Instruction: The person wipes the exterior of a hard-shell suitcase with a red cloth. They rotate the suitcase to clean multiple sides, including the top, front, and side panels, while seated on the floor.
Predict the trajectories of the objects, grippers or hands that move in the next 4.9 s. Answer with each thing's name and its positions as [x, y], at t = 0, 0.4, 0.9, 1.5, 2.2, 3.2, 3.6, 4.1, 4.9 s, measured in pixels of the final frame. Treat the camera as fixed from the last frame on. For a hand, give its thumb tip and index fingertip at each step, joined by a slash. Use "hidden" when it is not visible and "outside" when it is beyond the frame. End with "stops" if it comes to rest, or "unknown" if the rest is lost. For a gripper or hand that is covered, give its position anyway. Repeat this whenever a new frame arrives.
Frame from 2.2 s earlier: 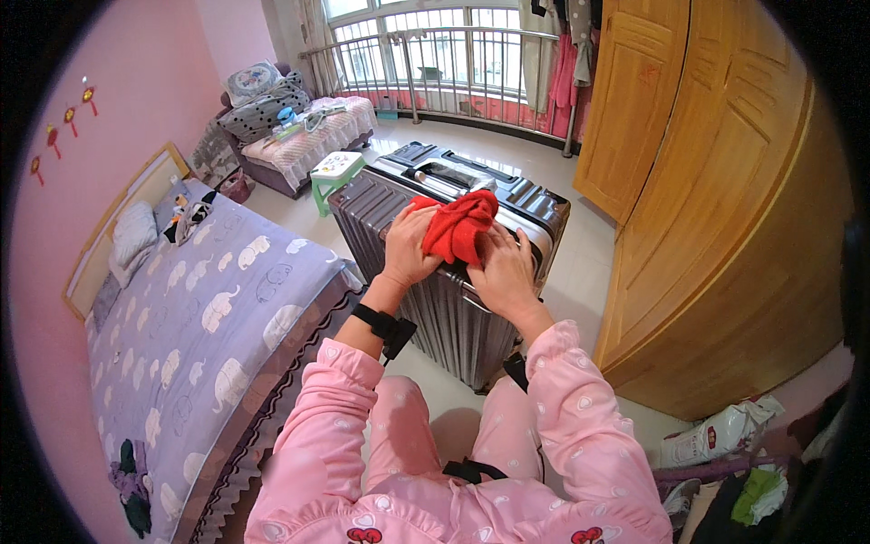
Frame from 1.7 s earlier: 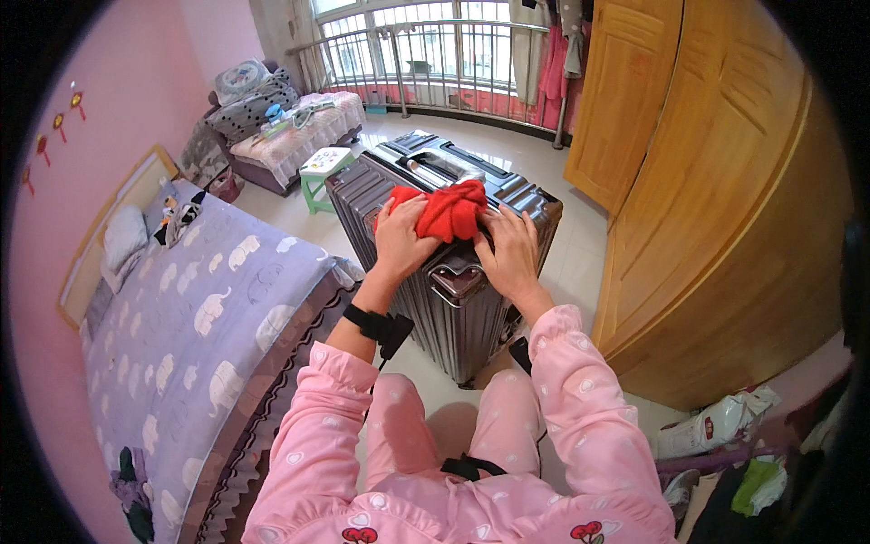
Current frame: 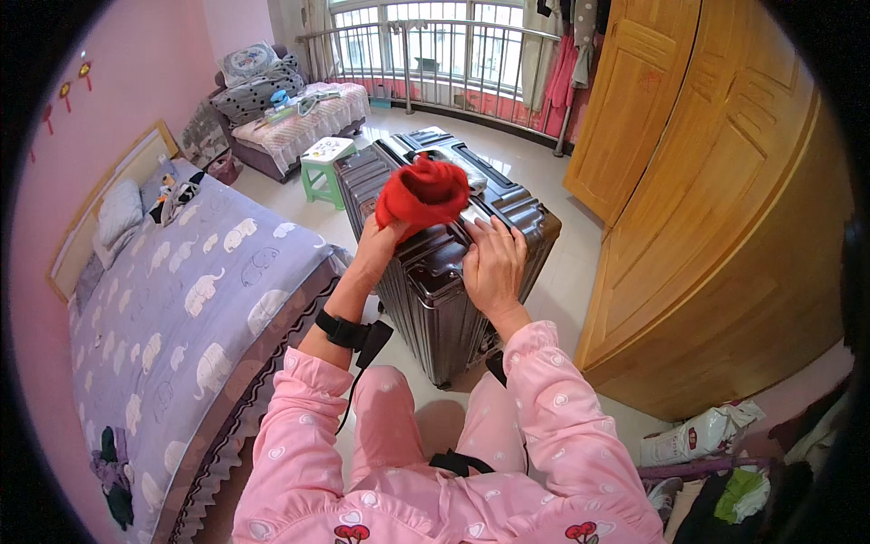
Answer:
red cloth: [424, 194] [447, 252] [448, 235] [438, 238] [427, 249] [449, 253] [478, 222] [525, 217] [510, 201]
left hand: [419, 223]/[418, 199] [430, 307]/[440, 234] [450, 276]/[460, 227] [464, 276]/[457, 241] [432, 238]/[428, 209] [424, 190]/[428, 192] [441, 217]/[435, 198] stops
right hand: [474, 247]/[473, 224] [457, 254]/[471, 224] [454, 255]/[467, 226] [476, 253]/[480, 224] [420, 270]/[428, 213] [482, 282]/[467, 256] [477, 255]/[481, 218] [529, 247]/[530, 221] [514, 222]/[518, 210]

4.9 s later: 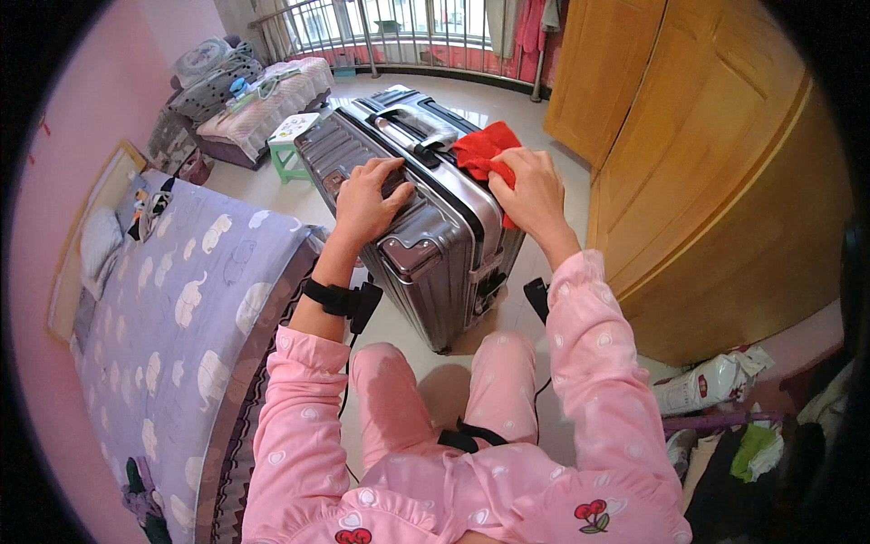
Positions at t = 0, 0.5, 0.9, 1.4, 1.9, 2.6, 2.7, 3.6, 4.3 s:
red cloth: [487, 154] [449, 183] [469, 191] [500, 254] [513, 212] [507, 150] [502, 151] [486, 167] [486, 167]
gray hard-shell suitcase: [421, 215] [412, 208] [413, 209] [434, 217] [431, 216] [413, 205] [413, 205] [396, 220] [402, 214]
left hand: [409, 186]/[400, 162] [410, 186]/[402, 161] [410, 185]/[402, 161] [408, 185]/[400, 159] [407, 185]/[400, 159] [416, 189]/[404, 162] [416, 188]/[404, 162] [426, 181]/[414, 157] [427, 181]/[414, 157]
right hand: [493, 176]/[497, 162] [448, 212]/[450, 162] [465, 228]/[476, 184] [481, 278]/[504, 248] [505, 258]/[520, 222] [512, 166]/[511, 145] [509, 171]/[508, 152] [338, 360]/[348, 338] [317, 298]/[329, 282]

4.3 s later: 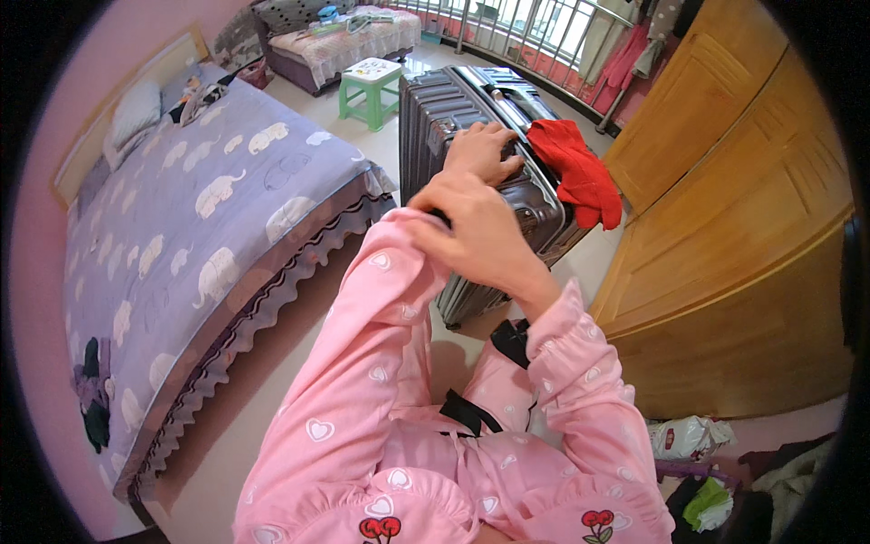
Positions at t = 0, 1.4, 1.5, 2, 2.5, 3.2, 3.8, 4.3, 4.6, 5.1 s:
red cloth: [576, 170] [576, 170] [576, 170] [560, 161] [570, 161] [570, 168] [559, 250] [589, 209] [541, 268] [561, 232]
gray hard-shell suitcase: [498, 180] [501, 185] [501, 186] [498, 185] [495, 189] [507, 193] [515, 191] [515, 201] [508, 223] [538, 208]
left hand: [519, 161]/[513, 137] [515, 162]/[510, 135] [515, 162]/[510, 135] [516, 163]/[510, 137] [514, 155]/[510, 139] [510, 155]/[505, 135] [517, 157]/[515, 129] [552, 215]/[555, 160] [546, 206]/[545, 153] [541, 207]/[544, 157]
right hand: [411, 219]/[425, 210] [459, 256]/[462, 246] [480, 232]/[479, 224] [557, 161]/[566, 132] [577, 165]/[581, 148] [575, 178]/[585, 160] [572, 240]/[580, 239] [584, 215]/[608, 205] [555, 255]/[559, 250] [561, 241]/[582, 233]

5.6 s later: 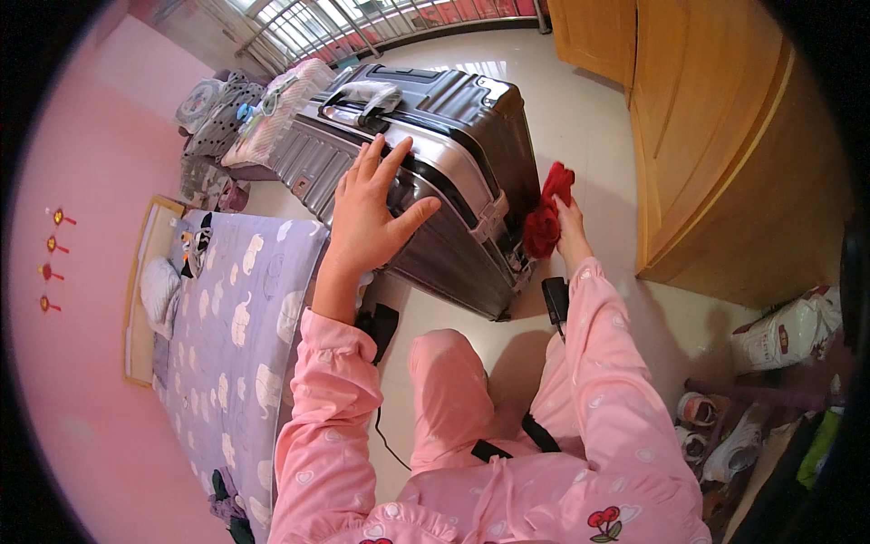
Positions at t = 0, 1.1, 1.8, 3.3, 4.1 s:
red cloth: [548, 212] [546, 251] [542, 266] [543, 301] [577, 265]
gray hard-shell suitcase: [424, 180] [430, 190] [430, 189] [435, 181] [480, 125]
left hand: [435, 203]/[406, 141] [430, 197]/[404, 140] [443, 178]/[415, 124] [401, 175]/[375, 122] [469, 129]/[445, 83]
right hand: [552, 190]/[553, 184] [543, 218]/[534, 231] [540, 239]/[530, 237] [539, 278]/[529, 274] [582, 240]/[572, 230]

